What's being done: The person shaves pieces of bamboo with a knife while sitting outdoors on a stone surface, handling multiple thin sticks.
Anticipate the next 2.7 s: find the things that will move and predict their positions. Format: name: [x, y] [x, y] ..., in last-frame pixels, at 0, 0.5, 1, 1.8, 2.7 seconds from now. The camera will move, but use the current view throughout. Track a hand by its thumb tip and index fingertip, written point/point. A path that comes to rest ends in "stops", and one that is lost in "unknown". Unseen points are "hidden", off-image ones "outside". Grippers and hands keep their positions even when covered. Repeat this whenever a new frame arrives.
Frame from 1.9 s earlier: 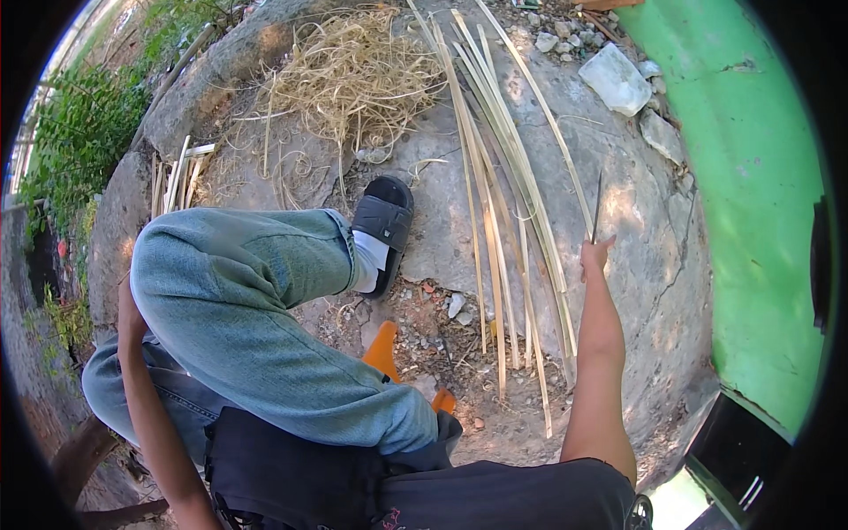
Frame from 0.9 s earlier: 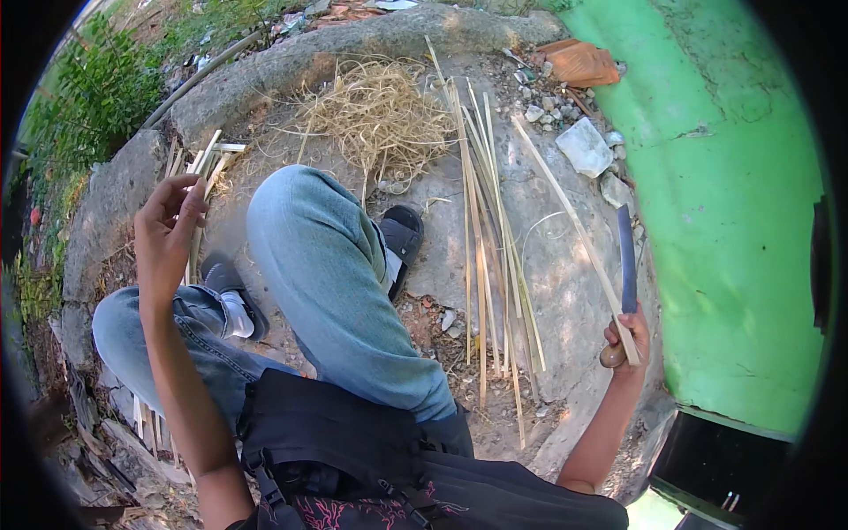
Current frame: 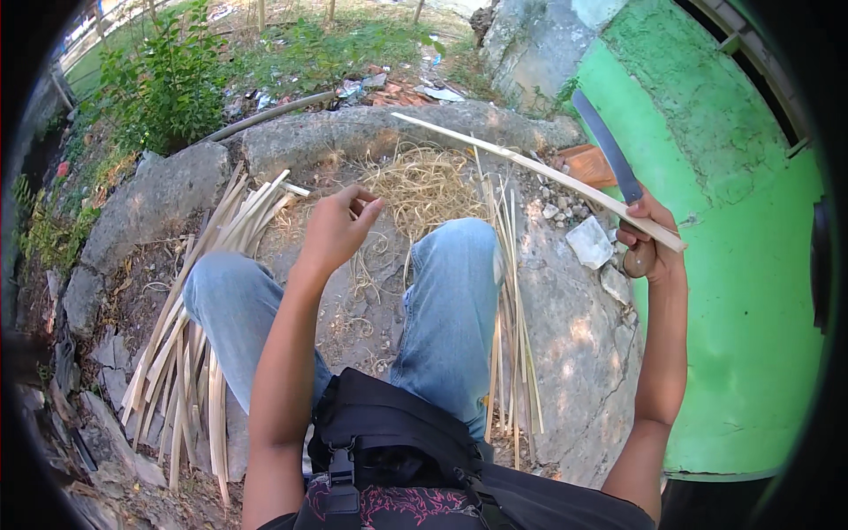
long knife with wooden handle: [623, 175] [474, 163] [416, 216] [464, 176] [433, 212]
long flat bamboo strip: [543, 170] [423, 176] [313, 192] [308, 196] [187, 275]
left hand: [379, 202]/[369, 200] [468, 253]/[440, 186] [299, 201]/[298, 186] [264, 226]/[265, 211] unknown
right hand: [634, 203]/[624, 175] [481, 160]/[476, 169] [423, 239]/[428, 218] [463, 183]/[464, 180] [462, 225]/[469, 222]

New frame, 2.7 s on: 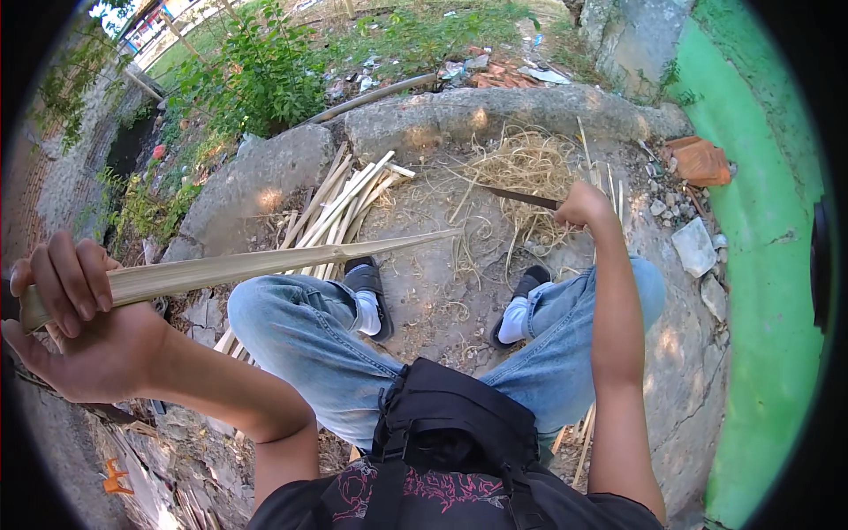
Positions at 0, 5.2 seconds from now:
long knife with wooden handle: [535, 201] [367, 255]
right hand: [563, 218]/[571, 215] [410, 279]/[426, 307]

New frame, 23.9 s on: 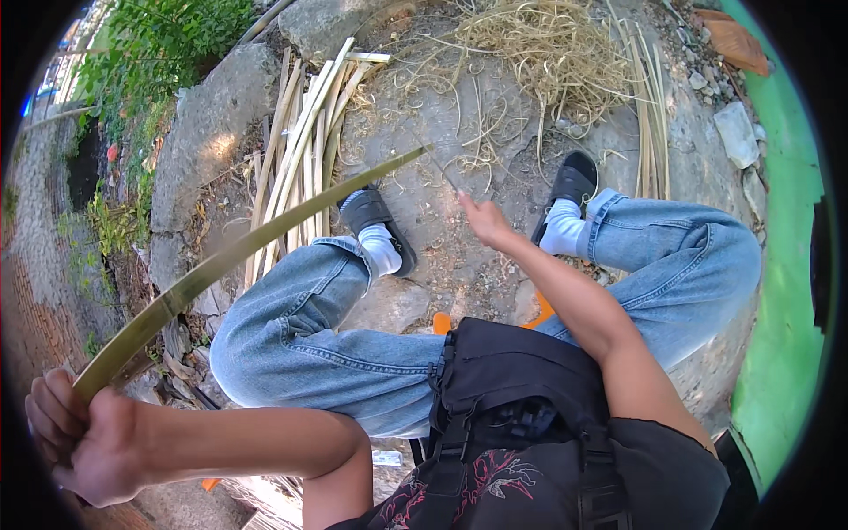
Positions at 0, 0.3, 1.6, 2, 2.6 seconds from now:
long knife with wooden handle: [453, 187] [418, 185] [448, 195] [404, 193] [453, 193]
long flat bamboo strip: [245, 246] [211, 251] [246, 240] [244, 243] [241, 246]
right hand: [457, 191]/[476, 228] [423, 187]/[446, 225] [444, 199]/[463, 233] [416, 204]/[434, 237] [452, 197]/[464, 227]

